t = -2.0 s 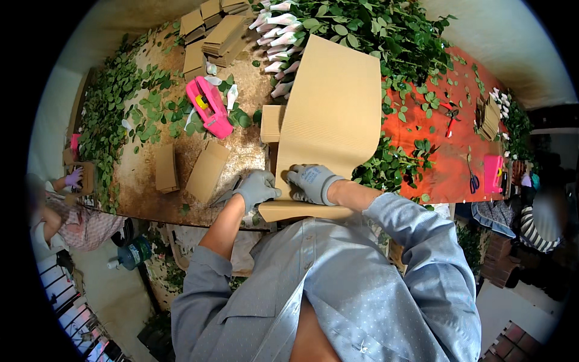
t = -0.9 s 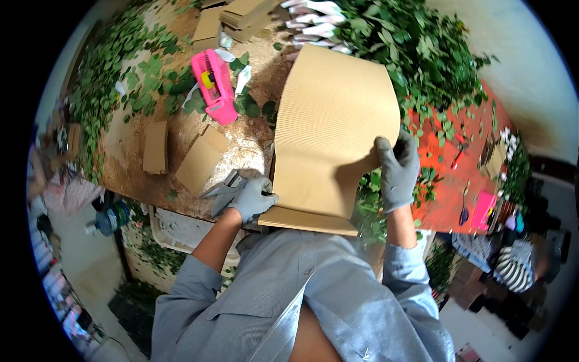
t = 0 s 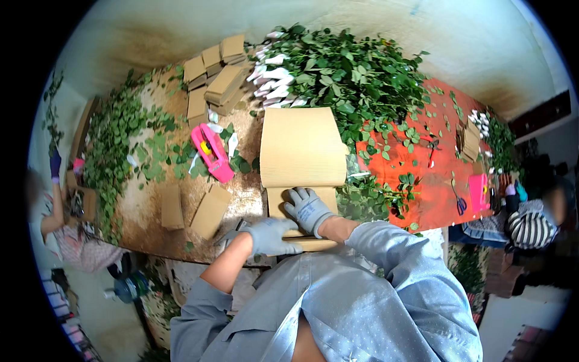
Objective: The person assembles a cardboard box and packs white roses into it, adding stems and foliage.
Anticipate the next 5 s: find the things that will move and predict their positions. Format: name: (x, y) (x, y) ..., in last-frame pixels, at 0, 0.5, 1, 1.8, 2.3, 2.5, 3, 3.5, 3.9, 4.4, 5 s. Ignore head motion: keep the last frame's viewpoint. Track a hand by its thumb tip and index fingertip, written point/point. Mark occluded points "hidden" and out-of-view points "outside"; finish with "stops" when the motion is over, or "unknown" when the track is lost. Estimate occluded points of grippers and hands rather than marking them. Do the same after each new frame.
large corrugated cardboard sheet: (303, 174) (305, 173) (302, 190) (307, 185) (296, 196) (301, 193) stops
stack of small cardboard pieces: (210, 212) (210, 212) (210, 212) (210, 212) (210, 212) (214, 208) (220, 202) (225, 207) (199, 203) (203, 211) (213, 223)
left hand: (300, 251)/(294, 228) (312, 218)/(308, 191) (315, 173)/(308, 178) (319, 218)/(316, 198) (256, 211)/(241, 202) (222, 224)/(198, 200) (231, 214)/(207, 200) (233, 214)/(208, 201) (212, 211)/(190, 199) (215, 214)/(204, 204) (215, 222)/(207, 203)
right hand: (293, 213)/(287, 206) (287, 209)/(283, 201) (284, 214)/(279, 204) (297, 213)/(290, 200) (304, 214)/(292, 200) (304, 215)/(293, 200) (303, 215)/(293, 200) (297, 213)/(288, 201) (300, 214)/(290, 201) (308, 215)/(296, 200) (298, 214)/(289, 202)

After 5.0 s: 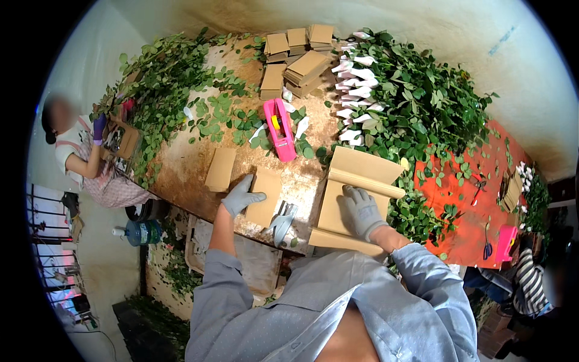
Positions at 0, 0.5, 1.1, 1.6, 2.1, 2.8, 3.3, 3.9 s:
stack of small cardboard pieces: (263, 196) (263, 188) (262, 178) (258, 196) (256, 202) stops
small cardboard insert: hidden hidden hidden hidden (226, 164) (341, 211) (342, 212) (341, 203)
left hand: (266, 196)/(261, 176) (275, 204)/(250, 176) (268, 191)/(245, 163) (265, 210)/(243, 180) (227, 176)/(217, 162) (331, 218)/(334, 209) (337, 218)/(328, 201) (335, 246)/(336, 222)
right hand: (349, 213)/(344, 199) (349, 213)/(344, 198) (348, 213)/(342, 197) (346, 214)/(340, 198) (347, 212)/(341, 197) (349, 223)/(344, 204) (350, 213)/(355, 215) (353, 203)/(355, 194)

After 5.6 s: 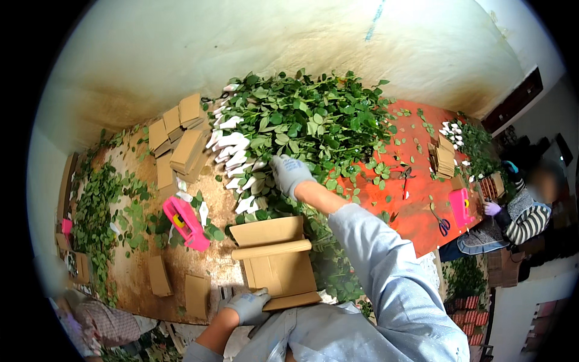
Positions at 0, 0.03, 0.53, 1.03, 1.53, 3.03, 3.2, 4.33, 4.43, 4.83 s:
long-stemmed white rose: hidden hidden (299, 169) (301, 168) (302, 184) (299, 276) (298, 280) (293, 285) stops
white mesh bud sleeve: hidden hidden hidden hidden (267, 187) (259, 281) (258, 283) (249, 296) (228, 293) (215, 285)
left hand: (265, 314)/(266, 301) (265, 313)/(266, 301) (267, 316)/(267, 299) (268, 312)/(265, 303) (268, 307)/(267, 297) (271, 311)/(269, 296) (271, 314)/(270, 296) (234, 298)/(231, 295) (218, 301)/(214, 299) (271, 315)/(272, 298)
right hand: (274, 174)/(274, 170) (279, 166)/(279, 161) (300, 158)/(298, 155) (303, 165)/(297, 157) (303, 183)/(300, 178) (279, 279)/(273, 270) (278, 282)/(269, 275) (277, 286)/(267, 281) (277, 287)/(266, 282) (273, 292)/(272, 290)

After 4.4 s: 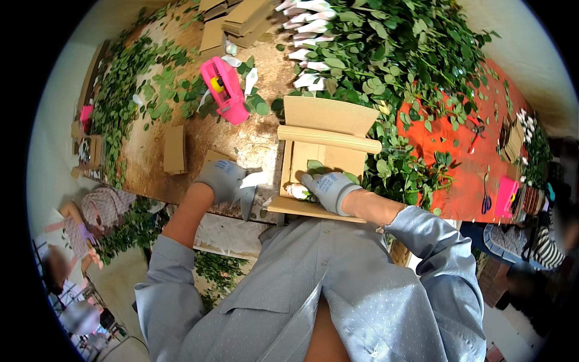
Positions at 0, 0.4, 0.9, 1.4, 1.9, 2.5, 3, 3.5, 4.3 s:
long-stemmed white rose: hidden hidden hidden (379, 102) (375, 101) (352, 177) (351, 176) (341, 187) (342, 185)
white mesh bud sleeve: (255, 179) (241, 164) stops
white mesh bud sleeve: hidden hidden hidden (318, 66) (327, 81) (297, 168) (297, 169) (295, 181) (288, 178)
left hand: (238, 186)/(235, 184) (299, 220)/(307, 198) (294, 212)/(305, 197) (294, 210)/(305, 197) (292, 210)/(303, 199) (296, 206)/(305, 196) (296, 207)/(306, 198) (293, 190)/(296, 179) (266, 174)/(263, 170)
right hand: (315, 188)/(303, 177) (308, 192)/(307, 189) (369, 186)/(374, 178) (412, 117)/(415, 116) (374, 98)/(371, 96) (371, 192)/(366, 180) (322, 172)/(318, 158) (313, 184)/(309, 176) (315, 182)/(310, 173)

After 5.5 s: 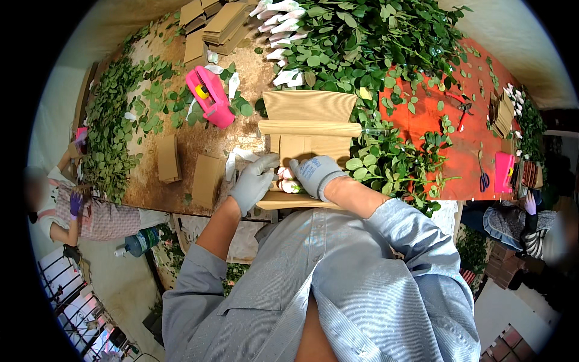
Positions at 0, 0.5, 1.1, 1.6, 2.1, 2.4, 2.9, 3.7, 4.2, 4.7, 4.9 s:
long-stemmed white rose: hidden hidden hidden (348, 52) (359, 67) (389, 79) (347, 158) (336, 153) (336, 165) (334, 161) (333, 160)
white mesh bud sleeve: hidden hidden hidden hidden hidden (337, 68) (287, 161) (283, 155) (284, 164) (283, 161) (239, 153)
left hand: (270, 174)/(276, 158) (273, 176)/(279, 159) (294, 206)/(296, 186) (289, 207)/(297, 188) (288, 210)/(295, 191) (293, 200)/(297, 185) (290, 200)/(294, 184) (292, 203)/(296, 184) (285, 186)/(286, 165) (268, 164)/(268, 162) (227, 165)/(225, 162)
right hand: (300, 174)/(296, 167) (301, 176)/(298, 168) (304, 177)/(299, 166) (351, 52)/(351, 39) (374, 80)/(382, 77) (427, 98)/(430, 94) (408, 163)/(405, 152) (302, 155)/(305, 146) (303, 161)/(297, 155) (300, 156)/(296, 151) (298, 158)/(295, 153)

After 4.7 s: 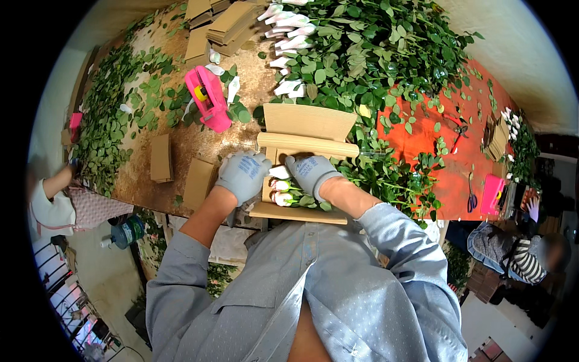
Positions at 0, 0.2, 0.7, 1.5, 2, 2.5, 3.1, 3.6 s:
long-stemmed white rose: hidden hidden hidden (353, 11) (353, 11) (346, 26) (382, 18) outside
white mesh bud sleeve: (277, 172) (233, 159) stops
left hand: (262, 174)/(261, 172) (220, 171)/(218, 167) (280, 223)/(287, 193) (282, 216)/(287, 190) (277, 219)/(287, 192) (277, 223)/(284, 194) (279, 213)/(284, 186) (293, 200)/(295, 185)
right hand: (294, 169)/(290, 162) (292, 170)/(289, 165) (292, 178)/(288, 166) (337, 192)/(339, 177) (348, 36)/(343, 29) (325, 36)/(324, 29) (363, 11)/outside unknown

